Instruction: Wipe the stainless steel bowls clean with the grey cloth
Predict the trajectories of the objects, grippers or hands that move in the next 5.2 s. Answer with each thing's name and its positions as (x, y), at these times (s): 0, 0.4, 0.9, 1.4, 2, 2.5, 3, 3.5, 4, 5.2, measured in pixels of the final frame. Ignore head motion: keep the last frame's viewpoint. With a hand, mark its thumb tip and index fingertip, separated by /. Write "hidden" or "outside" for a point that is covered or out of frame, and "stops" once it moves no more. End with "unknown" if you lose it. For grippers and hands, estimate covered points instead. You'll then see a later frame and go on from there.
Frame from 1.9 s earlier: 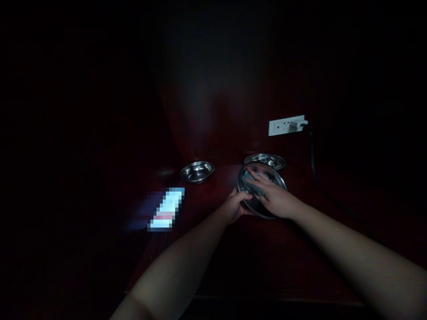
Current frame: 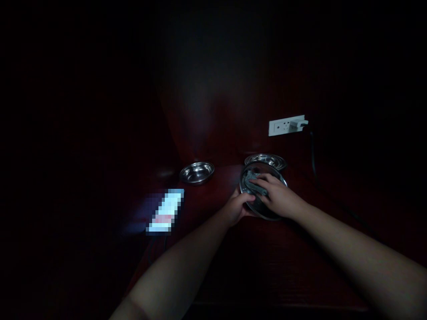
grey cloth: (255, 184) (255, 184) (257, 184) (254, 188) (257, 196) (260, 199) (258, 199) (258, 197) (260, 184) (251, 194)
left hand: (254, 199)/(251, 182) (255, 197)/(252, 182) (253, 192)/(254, 185) (248, 185)/(259, 189) (247, 184)/(258, 187) (247, 185)/(257, 187) (247, 184)/(257, 187) (249, 185)/(259, 189) (248, 185)/(256, 186) unknown
right hand: (260, 195)/(249, 181) (261, 194)/(248, 182) (263, 200)/(243, 187) (256, 201)/(245, 202) (256, 199)/(258, 205) (256, 198)/(257, 203) (255, 201)/(253, 205) (254, 199)/(254, 201) (263, 181)/(261, 183) (251, 201)/(247, 205)

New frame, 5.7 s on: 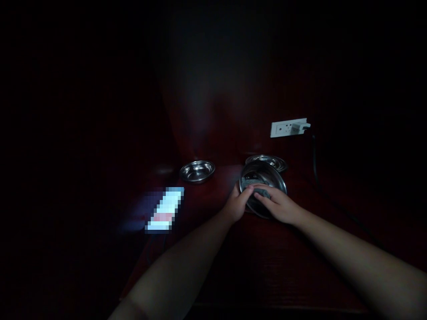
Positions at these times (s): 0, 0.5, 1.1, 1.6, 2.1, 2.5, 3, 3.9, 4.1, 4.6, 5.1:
left hand: (252, 186)/(250, 180) (246, 182)/(247, 182) stops
right hand: (254, 195)/(243, 191) (254, 203)/(240, 195) (258, 204)/(263, 213) (260, 199)/(266, 207) (257, 202)/(259, 208) (254, 200)/(254, 209) (254, 201)/(255, 210) (253, 202)/(241, 197) (253, 203)/(241, 196) (254, 203)/(242, 191) (255, 201)/(243, 191)

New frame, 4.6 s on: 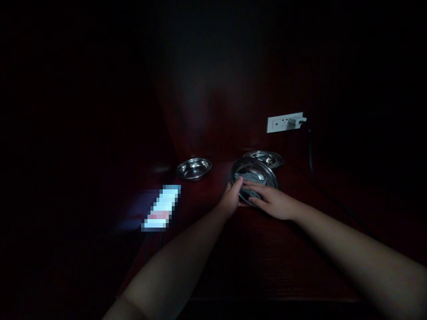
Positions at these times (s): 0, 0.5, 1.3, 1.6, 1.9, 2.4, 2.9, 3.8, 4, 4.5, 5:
grey cloth: (252, 183) (252, 185) (251, 191) stops
right hand: (250, 199)/(238, 187) (251, 197)/(239, 187) (250, 200)/(247, 203) (250, 199)/(248, 204) (252, 190)/(246, 193) (249, 196)/(239, 193) (248, 198)/(243, 201) (249, 196)/(243, 200) (250, 196)/(248, 202) (252, 194)/(241, 191) (251, 196)/(246, 200)

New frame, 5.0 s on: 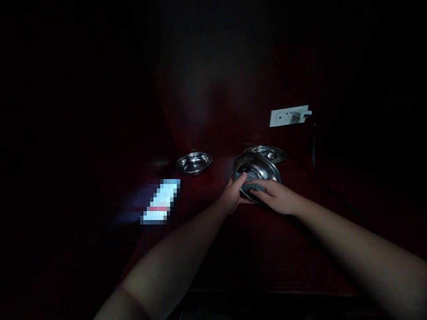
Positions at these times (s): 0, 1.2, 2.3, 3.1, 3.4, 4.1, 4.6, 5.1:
grey cloth: (252, 184) (252, 185) (252, 186) (255, 189) (255, 188) (253, 182) (257, 188) (263, 175)
right hand: (251, 191)/(246, 195) (250, 194)/(246, 196) (254, 197)/(246, 197) (259, 195)/(253, 197) (252, 183)/(246, 182) (251, 192)/(238, 188) (253, 190)/(251, 195) (269, 166)/(267, 173)

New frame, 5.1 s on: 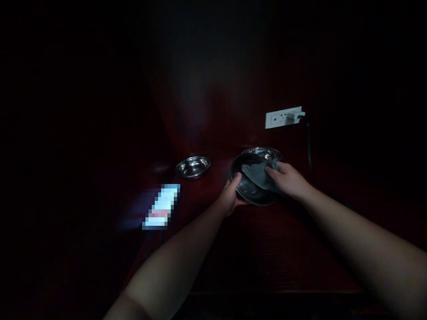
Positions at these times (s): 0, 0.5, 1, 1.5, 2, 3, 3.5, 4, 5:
grey cloth: (261, 176) (251, 184) (252, 178) (247, 181) (255, 189) (259, 182) stops
left hand: (240, 172)/(243, 173) (242, 174)/(245, 174) (247, 179)/(248, 176) (242, 175)/(246, 173) (236, 171)/(245, 172) (239, 173)/(249, 175) stops
right hand: (266, 167)/(265, 174) (251, 194)/(240, 194) (254, 185)/(245, 184) (251, 193)/(238, 187) (261, 195)/(253, 199) (262, 191)/(255, 185) (262, 190)/(253, 182) (260, 190)/(253, 183) (255, 194)/(253, 184)

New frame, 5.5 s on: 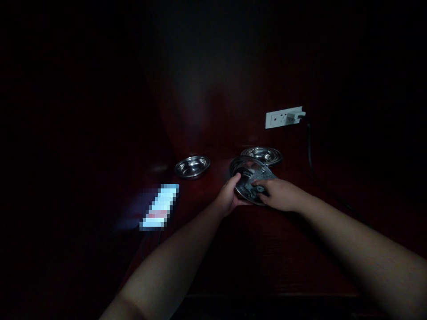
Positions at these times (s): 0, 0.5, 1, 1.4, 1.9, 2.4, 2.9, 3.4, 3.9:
grey cloth: (260, 184) (251, 184) (250, 184) (252, 180) (250, 187) (250, 186) (258, 175) (254, 192) (253, 192)
left hand: (240, 173)/(248, 175) (240, 174)/(251, 178) (241, 174)/(253, 179) (242, 174)/(252, 177) (240, 174)/(250, 178) (240, 175)/(253, 183) (244, 181)/(252, 181) (241, 178)/(249, 181) (241, 178)/(248, 181)
right hand: (259, 195)/(252, 185) (256, 183)/(251, 186) (247, 196)/(237, 189) (251, 191)/(242, 183) (250, 191)/(246, 195) (249, 196)/(235, 193) (263, 191)/(250, 181) (259, 193)/(263, 196) (251, 200)/(252, 200)

